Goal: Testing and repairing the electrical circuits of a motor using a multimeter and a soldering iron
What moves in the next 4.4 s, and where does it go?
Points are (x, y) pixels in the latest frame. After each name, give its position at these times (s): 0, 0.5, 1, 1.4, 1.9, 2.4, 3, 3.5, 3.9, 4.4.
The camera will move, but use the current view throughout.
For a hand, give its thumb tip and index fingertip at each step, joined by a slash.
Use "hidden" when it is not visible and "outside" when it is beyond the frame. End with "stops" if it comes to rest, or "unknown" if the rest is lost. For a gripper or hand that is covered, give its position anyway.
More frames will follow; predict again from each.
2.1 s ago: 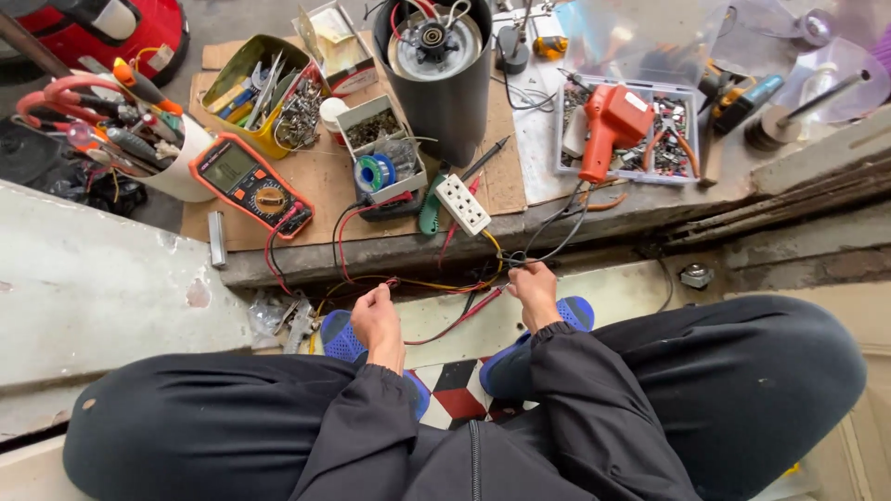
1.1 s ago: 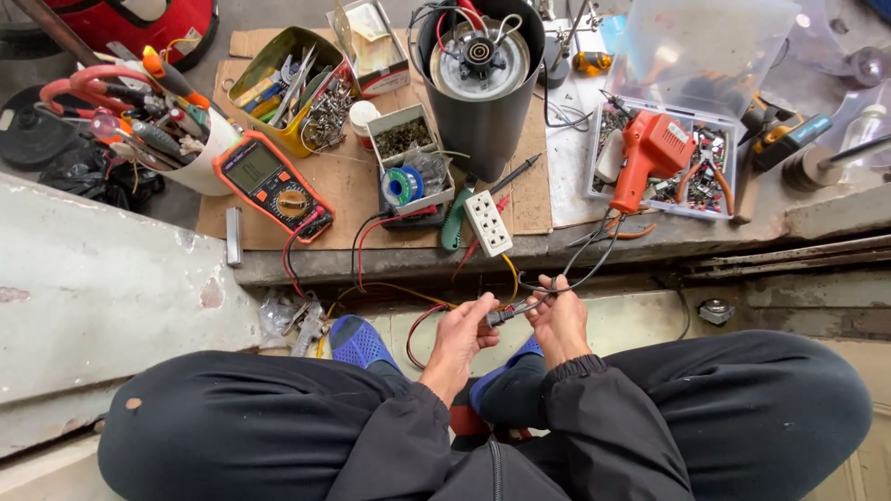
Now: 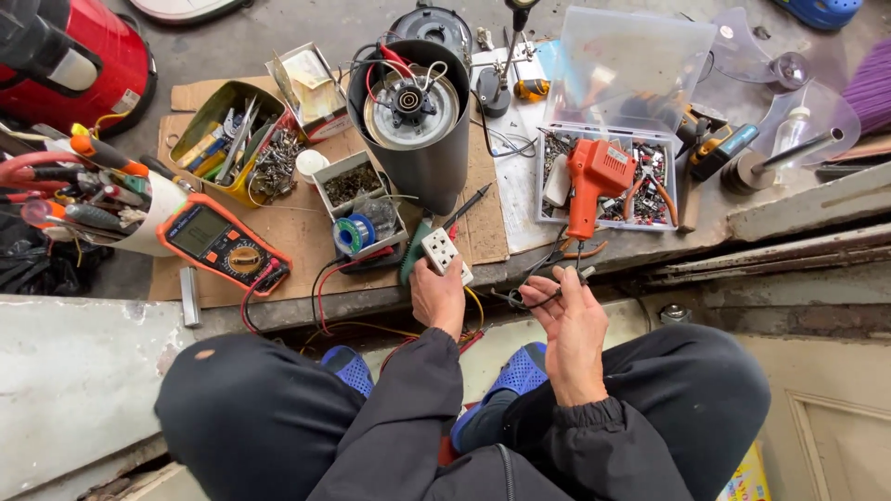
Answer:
white power strip: (444, 255) (449, 276) (436, 267) (444, 270) (445, 275) (450, 276) (460, 280) (458, 274) (450, 278) (447, 271)
black plug with cord: (576, 276) (493, 275) (475, 277) (470, 284) (466, 288) (469, 293) (474, 295) (474, 289) (468, 293) (463, 286)
left hand: (460, 258)/(433, 261) (468, 284)/(440, 276) (422, 268)/(439, 247) (415, 249)/(443, 247) (425, 257)/(431, 249) (435, 266)/(453, 253) (443, 267)/(462, 261) (444, 262)/(461, 252) (430, 266)/(447, 256) (444, 254)/(442, 245)
right hand: (571, 271)/(557, 268) (485, 285)/(489, 294) (474, 285)/(477, 278) (464, 292)/(468, 279) (463, 295)/(465, 280) (467, 306)/(479, 293) (475, 308)/(478, 298) (474, 302)/(475, 292) (467, 305)/(471, 288) (459, 298)/(465, 284)

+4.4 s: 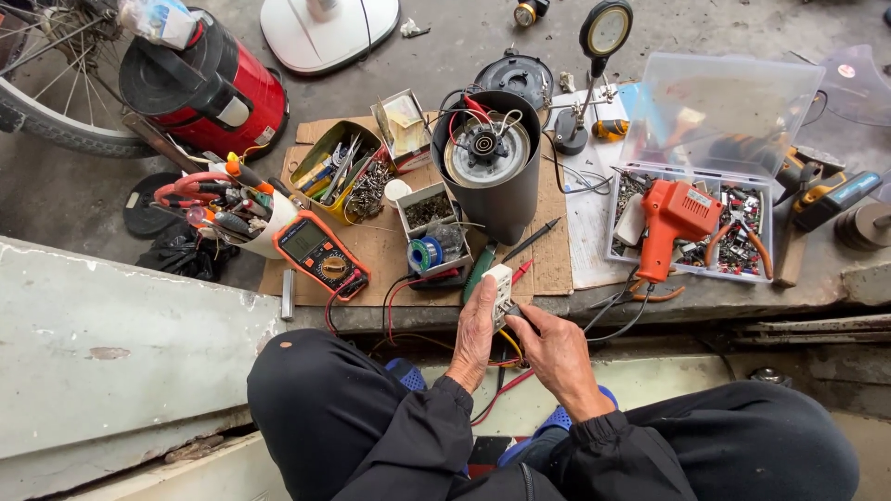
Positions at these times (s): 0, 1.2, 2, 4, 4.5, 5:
white power strip: (498, 294) (523, 299) (508, 295) (539, 322) (519, 279) (579, 304)
black plug with cord: (514, 310) (528, 319) (546, 326) hidden (551, 262) (627, 367)
left hand: (496, 277)/(498, 268) (515, 294)/(528, 289) (477, 272)/(494, 275) (496, 283)/(520, 292) (506, 280)/(496, 261) (505, 290)/(505, 265)
right hand: (509, 321)/(517, 309) (526, 329)/(531, 325) (519, 330)/(522, 316) (570, 320)/(575, 310) (531, 269)/(542, 247) outside/(882, 240)

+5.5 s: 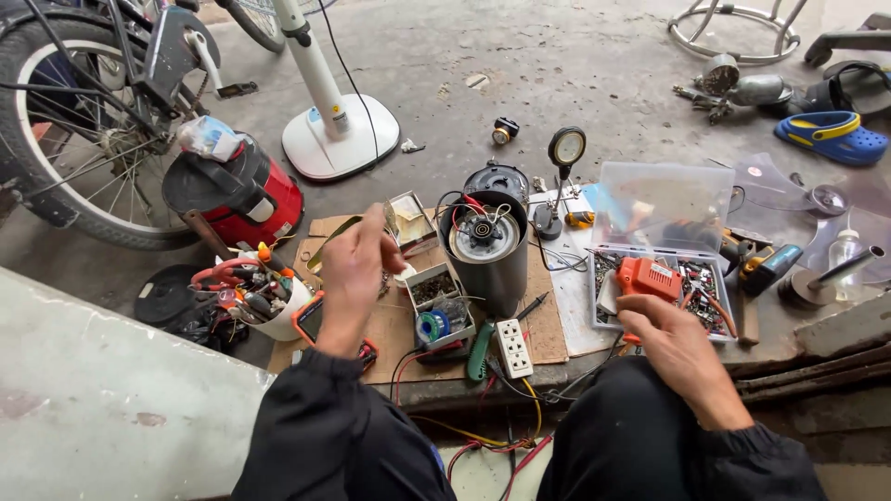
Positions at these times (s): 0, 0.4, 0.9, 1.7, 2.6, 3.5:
left hand: (376, 205)/(400, 252) (391, 214)/(392, 230) (392, 225)/(394, 226) (341, 191)/(372, 232) (410, 265)/(405, 264) (289, 255)/(286, 251)
right hand: (618, 316)/(610, 304) (579, 275)/(577, 268) (570, 189)/(570, 178) (603, 183)/(576, 191) (583, 224)/(578, 204) (586, 228)/(580, 212)

